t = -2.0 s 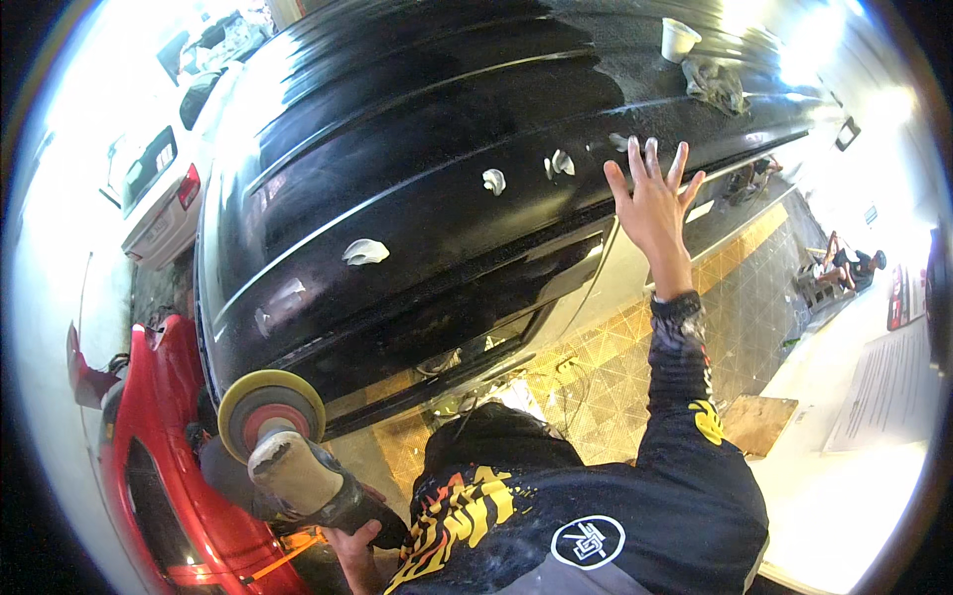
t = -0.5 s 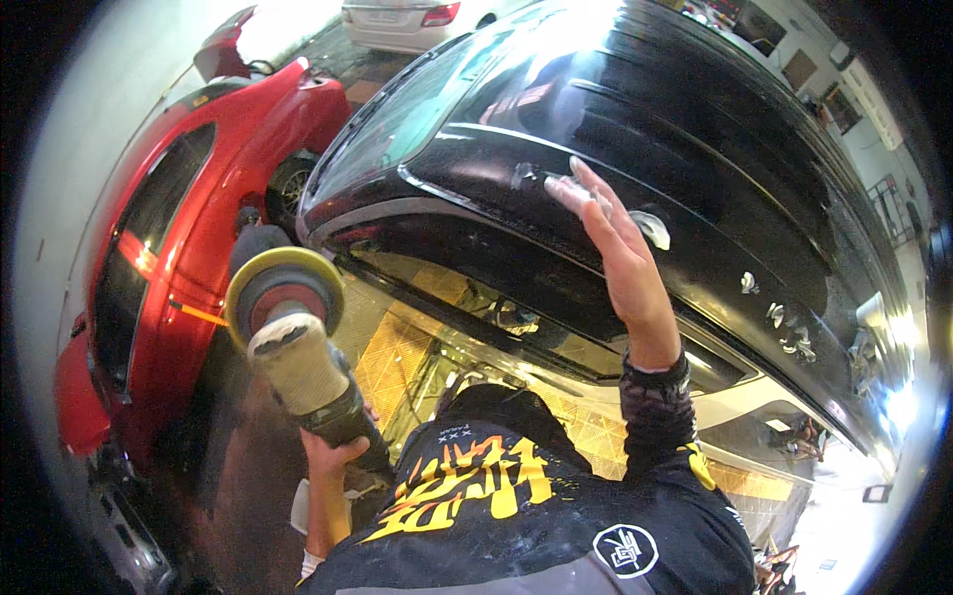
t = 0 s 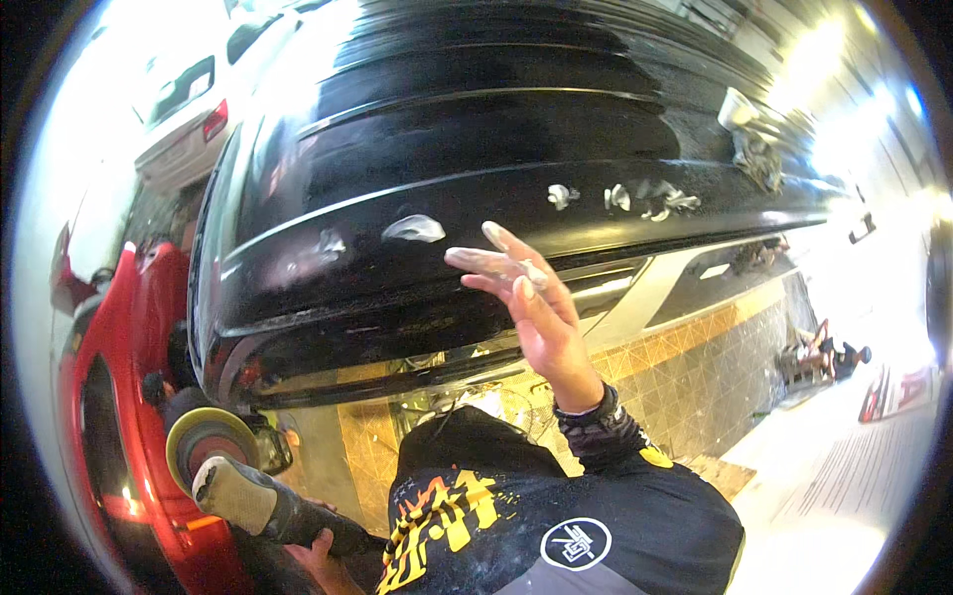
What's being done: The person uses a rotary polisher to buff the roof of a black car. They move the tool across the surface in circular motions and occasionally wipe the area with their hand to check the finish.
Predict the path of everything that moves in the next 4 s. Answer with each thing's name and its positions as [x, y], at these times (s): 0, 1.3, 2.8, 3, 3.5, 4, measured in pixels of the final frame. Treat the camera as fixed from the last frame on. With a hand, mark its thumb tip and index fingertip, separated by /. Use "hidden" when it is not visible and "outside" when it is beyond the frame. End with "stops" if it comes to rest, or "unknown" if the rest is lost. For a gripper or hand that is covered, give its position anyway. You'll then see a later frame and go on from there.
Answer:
rotary polisher with yellow pad: [250, 501] [297, 523] [280, 528] [278, 517] [277, 491] [272, 476]
left hand: [325, 527]/[292, 499] [375, 547]/[334, 523] [351, 563]/[312, 532] [348, 557]/[312, 525] [347, 540]/[304, 503] [343, 530]/[295, 494]
right hand: [526, 277]/[494, 225] [348, 294]/[328, 233] [282, 297]/[272, 255] [424, 249]/[433, 201] [585, 169]/[606, 142] [734, 149]/[761, 154]

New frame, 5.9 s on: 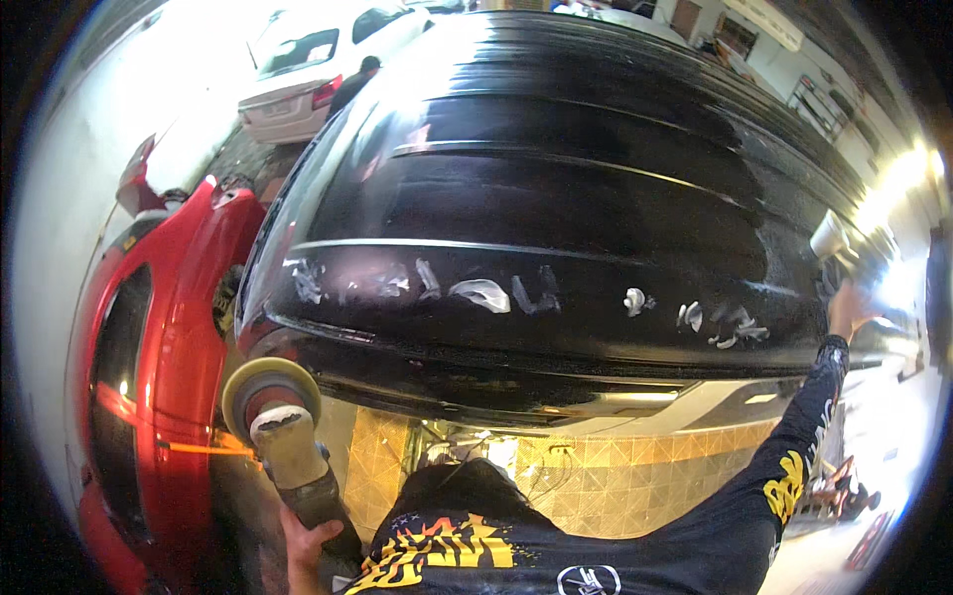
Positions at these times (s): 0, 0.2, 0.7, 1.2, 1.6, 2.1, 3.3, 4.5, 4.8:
rotary polisher with yellow pad: [293, 458] [286, 462] [285, 462] [267, 461] [293, 439] [353, 469] [395, 473] [322, 448] [276, 459]
dark grey rag: [849, 271] [823, 271] [816, 274] [817, 286] stops
left hand: [335, 530]/[302, 488] [336, 535]/[307, 494] [332, 536]/[304, 496] [316, 535]/[287, 492] [331, 519]/[316, 471] [365, 545]/[358, 493] [386, 552]/[377, 490] [356, 533]/[347, 491] [334, 536]/[312, 482]
right hand: [837, 291]/[844, 286] [819, 289]/[820, 298] [817, 297]/[827, 290] [826, 314]/[824, 287] [775, 468]/[763, 412] [699, 488]/[702, 426] [606, 500]/[540, 454] [775, 297]/[780, 273] [764, 307]/[789, 300]

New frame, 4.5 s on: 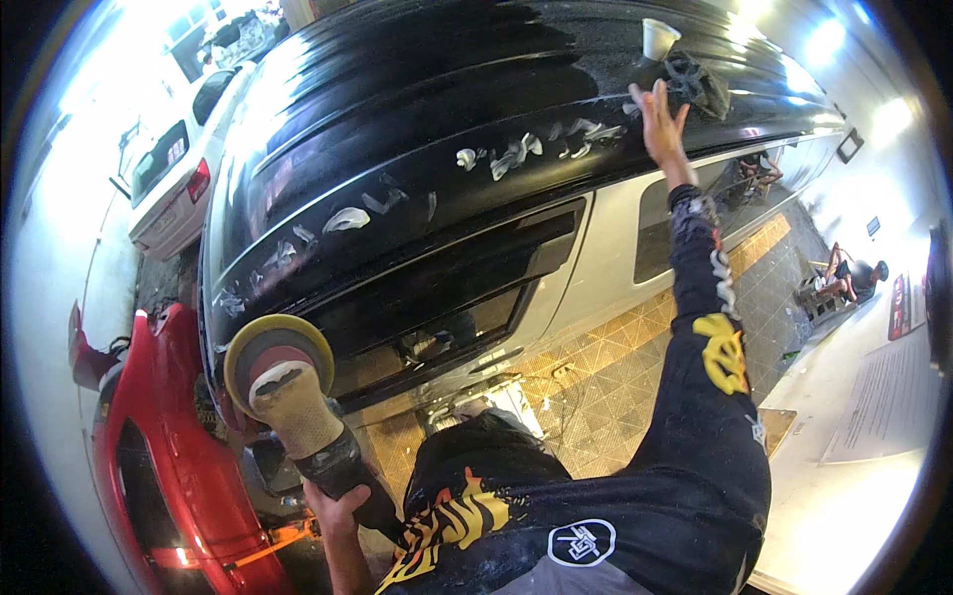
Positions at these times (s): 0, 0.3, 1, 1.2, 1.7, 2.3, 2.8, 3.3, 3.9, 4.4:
rotary polisher with yellow pad: [302, 419] [273, 449] [253, 477] [250, 486] [282, 405] [586, 365] [654, 345] [490, 259] [304, 333] [577, 209]
left hand: [363, 484]/[344, 452] [347, 497]/[314, 460] [323, 506]/[296, 488] [322, 508]/[295, 492] [354, 465]/[310, 428] [550, 443]/[541, 344] [565, 474]/[560, 391] [538, 406]/[494, 357] [400, 417]/[377, 393] [635, 305]/[582, 295]
right hand: [643, 101]/[642, 82] [641, 116]/[667, 101] [705, 86]/[721, 86] [699, 93]/[712, 92] [558, 235]/[545, 234] [568, 435]/[512, 297] [703, 392]/[626, 264] [521, 207]/[442, 225] [282, 305]/[277, 324] [585, 153]/[535, 175]

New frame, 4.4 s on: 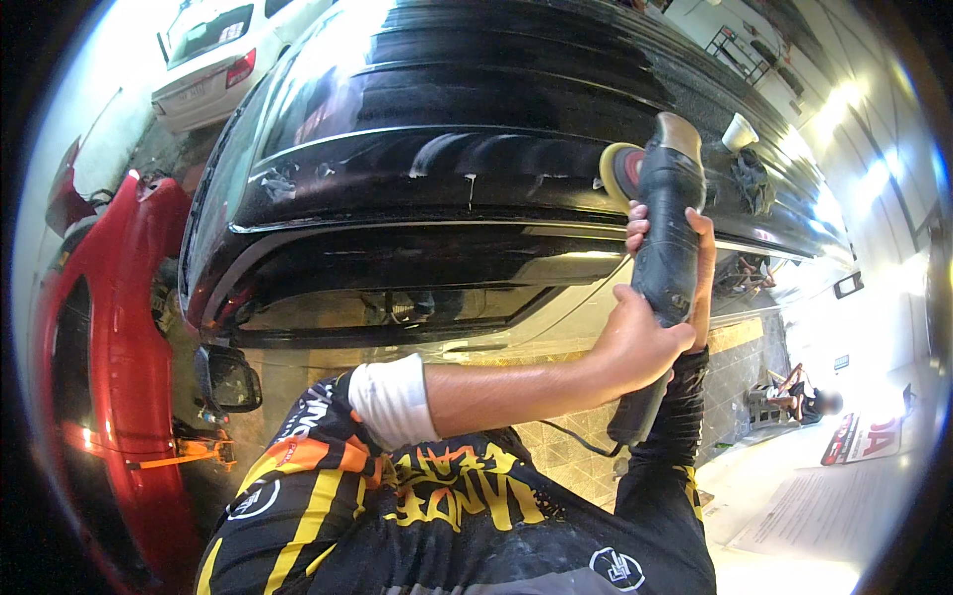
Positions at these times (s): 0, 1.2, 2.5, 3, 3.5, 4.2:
rotary polisher with yellow pad: [666, 245] [601, 231] [338, 255] [700, 242] [553, 222] [254, 221]
left hand: [684, 333]/[636, 313] [646, 333]/[609, 316] [395, 321]/[398, 338] [726, 311]/[682, 302] [598, 322]/[559, 309] [293, 231]/[316, 249]
right hand: [691, 208]/[639, 205] [622, 195]/[573, 197] [308, 199]/[297, 221] [724, 211]/[681, 207] [570, 169]/[529, 184] [238, 173]/[241, 192]

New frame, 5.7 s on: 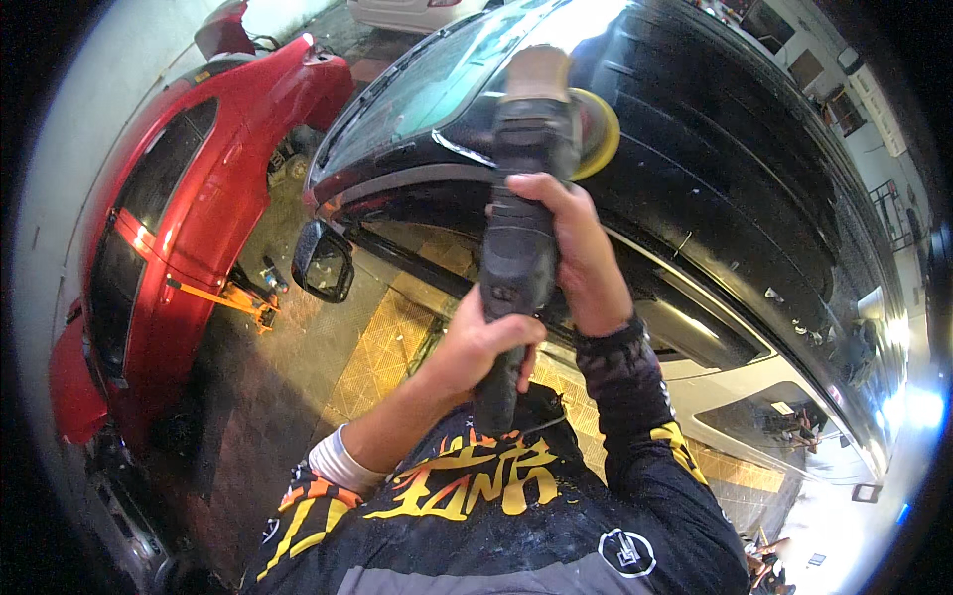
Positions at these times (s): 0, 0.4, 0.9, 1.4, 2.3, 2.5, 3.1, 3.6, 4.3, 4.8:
rotary polisher with yellow pad: [524, 216] [631, 258] [797, 374] [646, 257] [813, 371] [836, 365] [571, 181] [589, 201] [826, 355] [611, 211]
left hand: [542, 333]/[534, 307] [611, 389]/[607, 350] [746, 431]/[743, 395] [606, 389]/[595, 337] [793, 439]/[782, 430] [830, 421]/[818, 421] [609, 251]/[598, 265] [630, 272]/[614, 288] [822, 410]/[808, 408] [637, 297]/[622, 299]
right hand: [521, 179]/[508, 187] [640, 251]/[611, 237] [811, 373]/[797, 344] [636, 279]/[618, 246] [834, 339]/[807, 327] [856, 330]/[831, 322] [553, 108]/[537, 120] [577, 117]/[559, 128] [851, 323]/[828, 313] [613, 139]/[588, 145]

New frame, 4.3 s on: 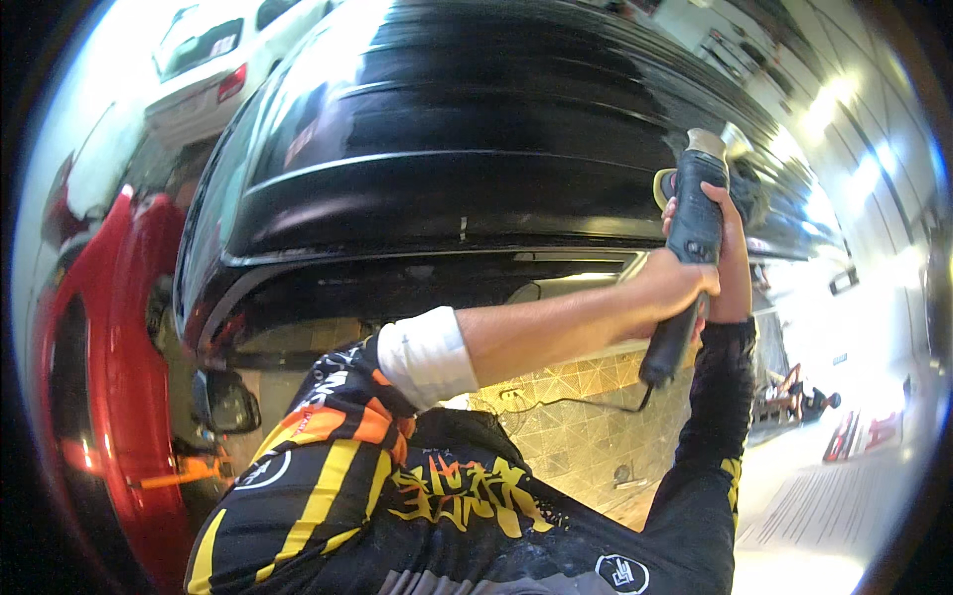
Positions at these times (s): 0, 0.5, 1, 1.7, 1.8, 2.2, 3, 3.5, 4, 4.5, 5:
rotary polisher with yellow pad: [692, 231] [351, 250] [269, 282] [729, 259] [739, 247] [614, 251] [297, 271] [689, 264] [605, 265] [240, 275] [499, 262]
left hand: [717, 287]/[702, 292] [401, 318]/[399, 323] [302, 313]/[315, 334] [746, 316]/[726, 321] [757, 302]/[740, 306] [657, 339]/[631, 324] [344, 327]/[354, 342] [702, 345]/[673, 334] [636, 376]/[595, 353] [263, 292]/[278, 304] [553, 357]/[546, 367]
right hand: [705, 183]/[675, 188] [326, 183]/[322, 196] [223, 222]/[223, 240] [743, 225]/[711, 220] [755, 218]/[727, 211] [630, 199]/[597, 203] [254, 232]/[251, 245] [710, 240]/[679, 236] [618, 227]/[578, 234] [200, 218]/[203, 227] [493, 207]/[468, 224]

